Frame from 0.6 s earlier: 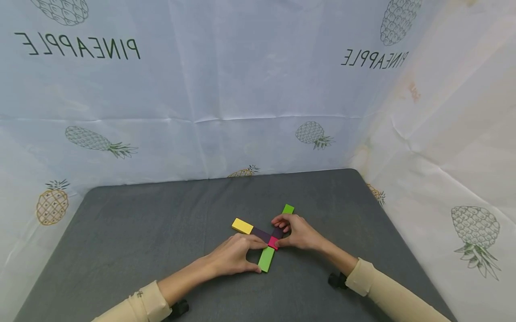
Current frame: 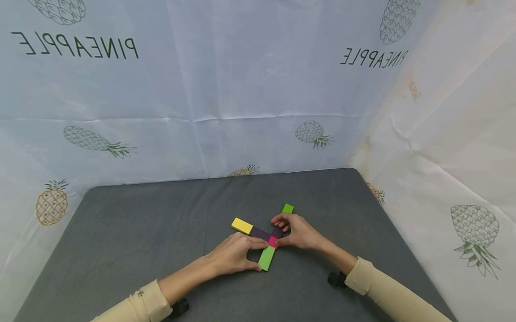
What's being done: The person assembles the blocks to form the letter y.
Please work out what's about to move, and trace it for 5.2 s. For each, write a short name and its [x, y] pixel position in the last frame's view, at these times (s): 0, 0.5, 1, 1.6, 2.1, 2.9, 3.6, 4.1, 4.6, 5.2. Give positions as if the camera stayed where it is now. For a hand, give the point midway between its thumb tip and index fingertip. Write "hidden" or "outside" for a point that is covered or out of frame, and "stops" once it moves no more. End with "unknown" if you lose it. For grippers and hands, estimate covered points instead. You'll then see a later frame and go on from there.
blue rectangular block: hidden hidden hidden [236, 239] [236, 239] [236, 239] [236, 239] [236, 244] [240, 259] [247, 274]
left hand: [265, 262] [266, 262] [266, 263] [268, 270] [268, 269] [266, 262] [235, 246] [233, 252] [237, 266] [245, 285]

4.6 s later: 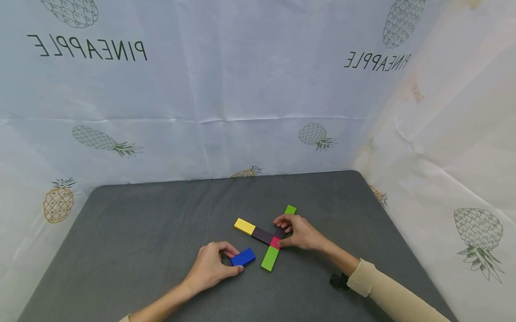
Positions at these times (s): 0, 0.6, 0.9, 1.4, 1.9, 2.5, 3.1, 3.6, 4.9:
blue rectangular block: [243, 259] [250, 274] [250, 275] [250, 275] [250, 276] [253, 276] [257, 279] [257, 279] hidden
left hand: [240, 266] [248, 284] [248, 285] [251, 282] [251, 281] [254, 281] [256, 283] [256, 285] unknown

